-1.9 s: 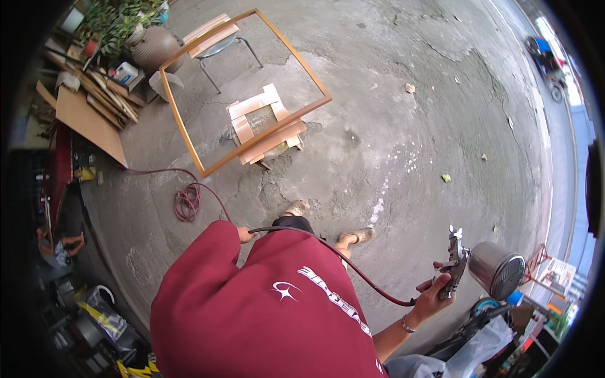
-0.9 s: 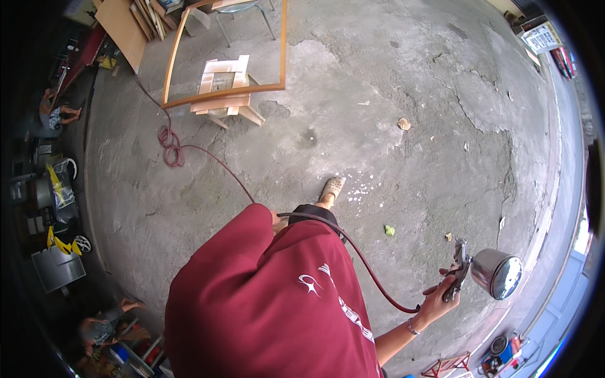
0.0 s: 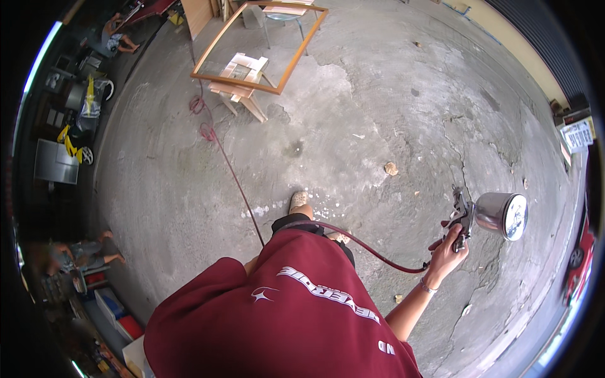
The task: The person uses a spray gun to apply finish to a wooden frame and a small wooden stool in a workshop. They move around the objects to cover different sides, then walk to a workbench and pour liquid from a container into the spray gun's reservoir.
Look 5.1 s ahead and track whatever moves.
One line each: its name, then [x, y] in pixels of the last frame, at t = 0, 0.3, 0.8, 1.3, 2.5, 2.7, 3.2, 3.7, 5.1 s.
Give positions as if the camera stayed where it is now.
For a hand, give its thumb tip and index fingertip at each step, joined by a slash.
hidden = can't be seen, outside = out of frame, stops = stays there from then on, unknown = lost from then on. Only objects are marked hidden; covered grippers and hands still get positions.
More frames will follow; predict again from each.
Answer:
silver spray gun with metal cup: [483, 213] [477, 176] [426, 100] [406, 27] [315, 59] [308, 63] [327, 27] [340, 5] [343, 8]
red air hose: [333, 228] [330, 227] [304, 191] [294, 144] [270, 116] [268, 118] [304, 79] [324, 50] [324, 49]
left hand: [267, 252]/[263, 257] [274, 247]/[272, 251] [266, 201]/[265, 201] [257, 160]/[252, 166] [220, 145]/[219, 145] [219, 147]/[218, 146] [241, 134]/[241, 137] [266, 112]/[265, 119] [254, 115]/[254, 119]
right hand: [455, 224]/[444, 226] [452, 193]/[442, 199] [409, 124]/[407, 137] [391, 48]/[397, 62] [312, 71]/[320, 74] [307, 75]/[313, 76] [326, 38]/[331, 41] [338, 14]/[344, 19] [342, 15]/[345, 21]

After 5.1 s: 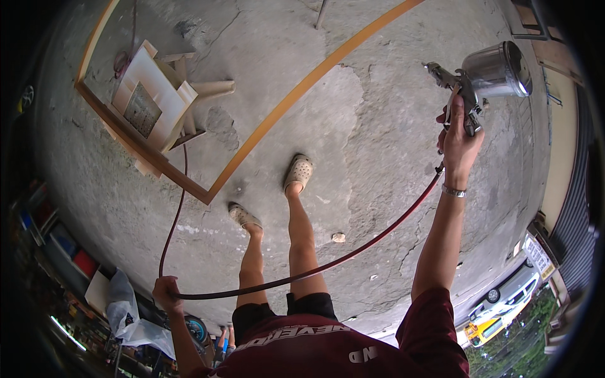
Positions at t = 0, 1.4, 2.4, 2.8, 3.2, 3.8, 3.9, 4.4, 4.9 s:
silver spray gun with metal cup: [476, 77] [291, 369] outside outside outside outside outside outside [139, 358]
red air hose: [307, 274] [217, 343] outside outside [71, 332] [89, 337] [114, 349] [122, 348] [120, 345]
left hand: [171, 278]/[173, 282] [212, 309]/[220, 303] outside outside outside outside outside outside outside/[106, 367]
right hand: [454, 97]/[444, 105] outside/[274, 338] outside outside outside outside outside [178, 377]/[170, 369] [161, 371]/[150, 361]

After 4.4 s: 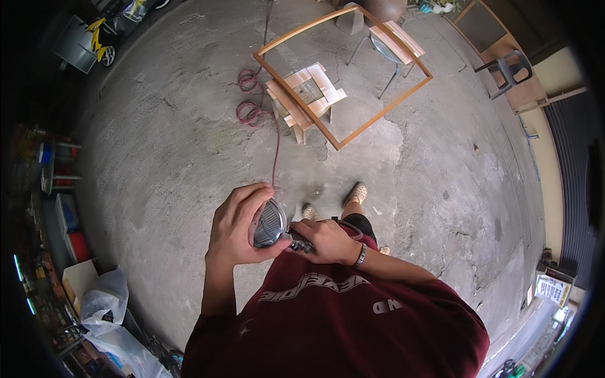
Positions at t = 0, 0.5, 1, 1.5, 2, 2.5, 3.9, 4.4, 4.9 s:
silver spray gun with metal cup: [272, 227] [230, 226] [174, 119] [153, 99] [185, 77] [228, 173] outside outside outside
red air hose: [277, 154] [246, 173] [235, 123] [201, 217] [170, 180] [184, 196] outside [328, 371] [331, 366]
left hand: [288, 239]/[272, 189] [183, 230]/[177, 187] [257, 187]/[266, 188] [208, 234]/[216, 245] [180, 174]/[177, 186] [204, 161]/[201, 165] [307, 260]/[303, 255] [316, 252]/[308, 249] [257, 296]/[258, 294]
right hand: [293, 250]/[294, 228] [255, 252]/[252, 227] [181, 160]/[172, 136] [160, 125]/[160, 112] [162, 110]/[173, 103] [194, 191]/[209, 185] outside outside outside/[370, 376]

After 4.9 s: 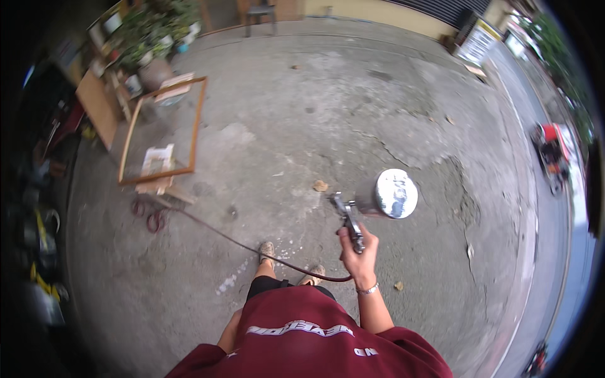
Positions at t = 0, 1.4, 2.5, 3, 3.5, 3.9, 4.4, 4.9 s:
silver spray gun with metal cup: [373, 201] [142, 158] [142, 144] [148, 135] [149, 125] [150, 103] [142, 100] [133, 126]
red air hose: [274, 259] [134, 217] [128, 213] [128, 211] [124, 199] [172, 188] [150, 231] [147, 244]
left hand: [250, 306]/[253, 305] [187, 306]/[194, 305] [159, 294]/[161, 291] [159, 304]/[162, 298] [187, 195]/[196, 193] [191, 196]/[194, 217] [149, 250]/[154, 268] [144, 258]/[152, 273]
right hand: [341, 229]/[342, 230] [144, 181]/[148, 179] [141, 168]/[146, 170] [143, 162]/[149, 165] [141, 153]/[147, 155] [144, 127]/[150, 127] [137, 128]/[148, 130] [127, 163]/[138, 166]

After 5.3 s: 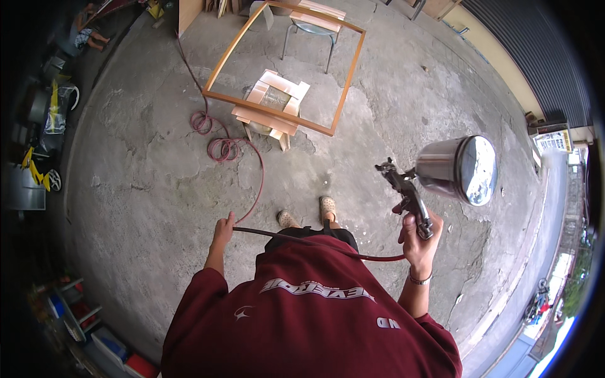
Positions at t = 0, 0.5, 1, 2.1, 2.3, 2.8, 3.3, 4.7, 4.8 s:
silver spray gun with metal cup: [434, 174] [427, 178] [431, 173] [396, 94] [383, 114] [397, 83] [376, 128] [390, 26] [386, 32]
red air hose: [302, 241] [303, 245] [305, 245] [316, 172] [304, 185] [315, 148] [287, 187] [352, 70] [354, 76]
left hand: [231, 210]/[230, 228] [236, 216]/[235, 233] [239, 217]/[238, 234] [215, 175]/[210, 190] [207, 176]/[203, 192] [208, 166]/[204, 181] [197, 168]/[195, 185] [257, 115]/[252, 135] [250, 120]/[247, 138]
right hand: [407, 204]/[402, 201] [403, 209]/[400, 207] [402, 208]/[402, 209] [384, 109]/[385, 115] [372, 127]/[373, 132] [380, 95]/[381, 101] [364, 142]/[367, 147] [381, 33]/[383, 43] [380, 40]/[382, 49]

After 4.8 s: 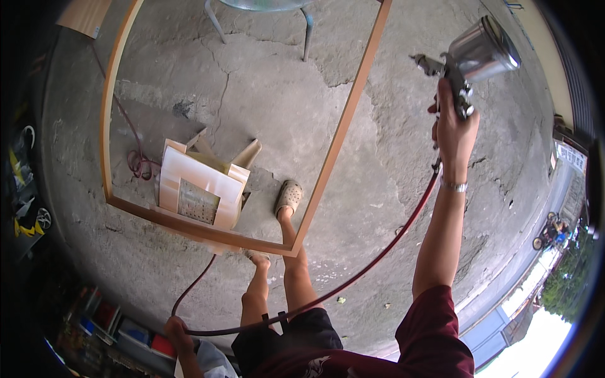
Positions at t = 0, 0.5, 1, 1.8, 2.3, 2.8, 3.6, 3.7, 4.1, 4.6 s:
silver spray gun with metal cup: [466, 60] [478, 23] [448, 109] [349, 286] [394, 274] [354, 312] [371, 303] [356, 312] [383, 264] [461, 108]
red air hose: [317, 301] [318, 258] [297, 337] [236, 377] [250, 369] [227, 373] [234, 369] [227, 371] [251, 369] [308, 310]
left hand: [174, 320]/[182, 330] [178, 318]/[185, 328] [166, 322]/[173, 330] [160, 332]/[165, 337] [159, 331]/[165, 334] [153, 326]/[157, 329] [147, 323]/[152, 325] [148, 325]/[152, 326] [147, 325]/[153, 328] [161, 321]/[168, 329]
right hand: [441, 83]/[436, 104] [446, 35]/[442, 59] [416, 141]/[414, 157] [325, 305]/[333, 307] [357, 285]/[358, 282] [327, 325]/[331, 323] [343, 313]/[343, 311] [331, 324]/[333, 322] [354, 285]/[354, 285] [430, 129]/[424, 144]

